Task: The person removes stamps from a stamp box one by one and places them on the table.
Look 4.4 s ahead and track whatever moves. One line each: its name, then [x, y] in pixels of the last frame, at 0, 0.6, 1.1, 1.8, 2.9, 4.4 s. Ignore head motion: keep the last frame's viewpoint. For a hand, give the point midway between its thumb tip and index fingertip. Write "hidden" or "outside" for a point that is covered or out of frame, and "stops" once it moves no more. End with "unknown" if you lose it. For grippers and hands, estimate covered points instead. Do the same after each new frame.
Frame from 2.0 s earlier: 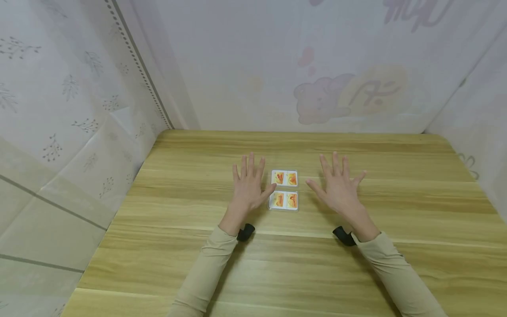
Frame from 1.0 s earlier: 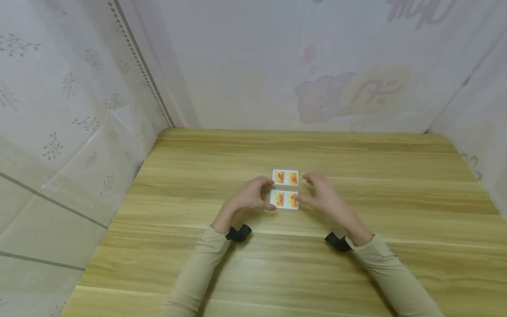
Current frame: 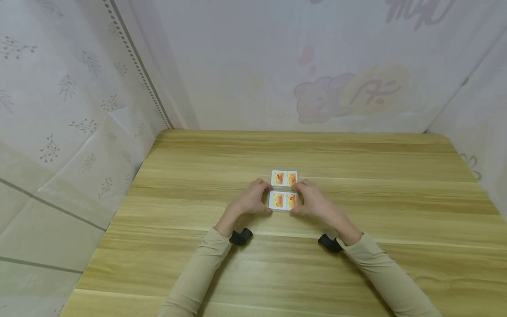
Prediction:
clear plastic box lid: [284, 201] [283, 201] [283, 200] [284, 199] [304, 198] [331, 199]
right hand: [285, 203] [284, 203] [283, 203] [286, 200] [306, 199] [334, 201]

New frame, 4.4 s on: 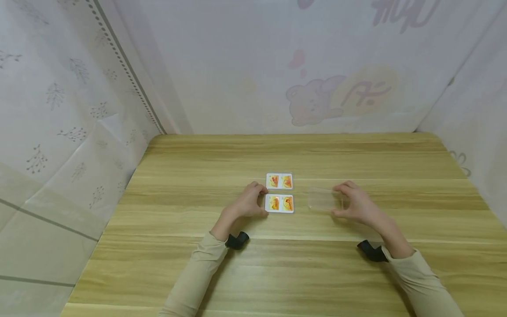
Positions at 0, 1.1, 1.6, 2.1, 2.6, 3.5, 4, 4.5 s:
clear plastic box lid: [326, 200] [344, 202] [351, 203] stops
right hand: [328, 202] [345, 206] [354, 206] [354, 207] [355, 207] [346, 201] [332, 196] [320, 194]

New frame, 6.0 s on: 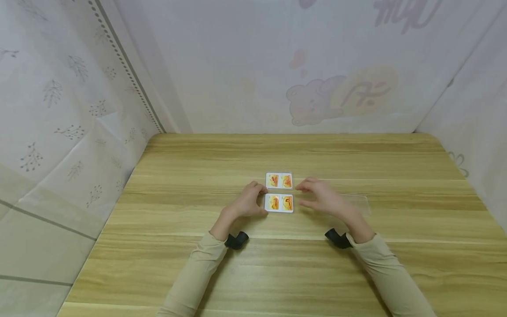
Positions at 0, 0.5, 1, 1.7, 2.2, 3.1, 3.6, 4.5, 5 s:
right hand: [292, 197] [284, 201] [282, 202] [283, 203] [283, 202] stops

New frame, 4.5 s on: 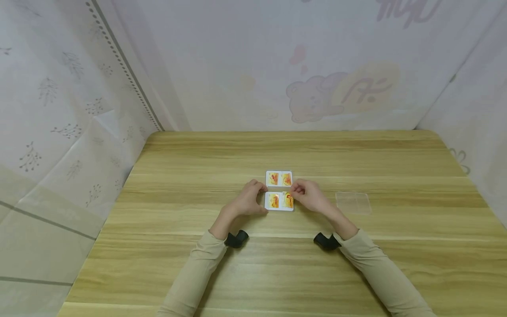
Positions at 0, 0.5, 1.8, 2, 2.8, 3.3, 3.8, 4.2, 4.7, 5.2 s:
yellow and red stamp: [288, 200] [289, 200] [298, 200] [299, 200] [305, 199] [312, 198] [314, 198] [317, 199] [321, 200] [323, 200]
right hand: [285, 195] [286, 196] [294, 195] [296, 195] [304, 194] [310, 193] [312, 193] [316, 192] [318, 193] [321, 194]

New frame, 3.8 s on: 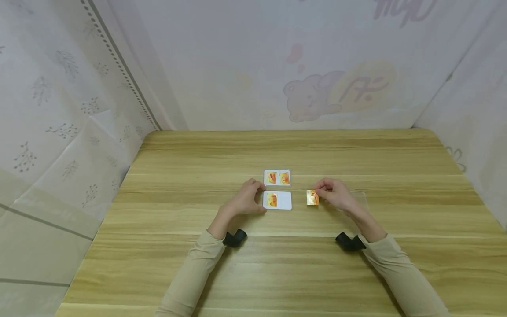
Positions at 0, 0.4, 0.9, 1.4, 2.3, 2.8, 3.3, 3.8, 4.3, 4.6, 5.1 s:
yellow and red stamp: [312, 197] [316, 198] [319, 199] stops
right hand: [310, 192] [314, 191] [316, 192] [319, 193] [319, 194] [320, 195] [312, 190] [301, 188] [294, 189] [292, 190] [285, 191]

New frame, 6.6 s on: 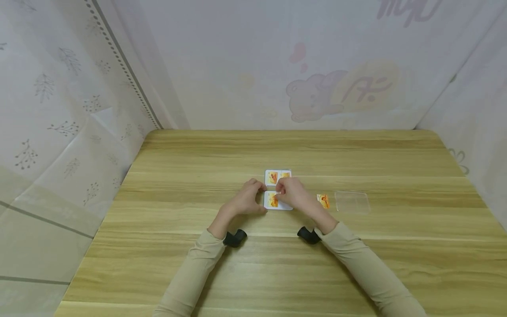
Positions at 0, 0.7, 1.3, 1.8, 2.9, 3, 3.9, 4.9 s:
right hand: [270, 196] [270, 198] [270, 197] [269, 197] [272, 196] [272, 197] [274, 196] [280, 192]

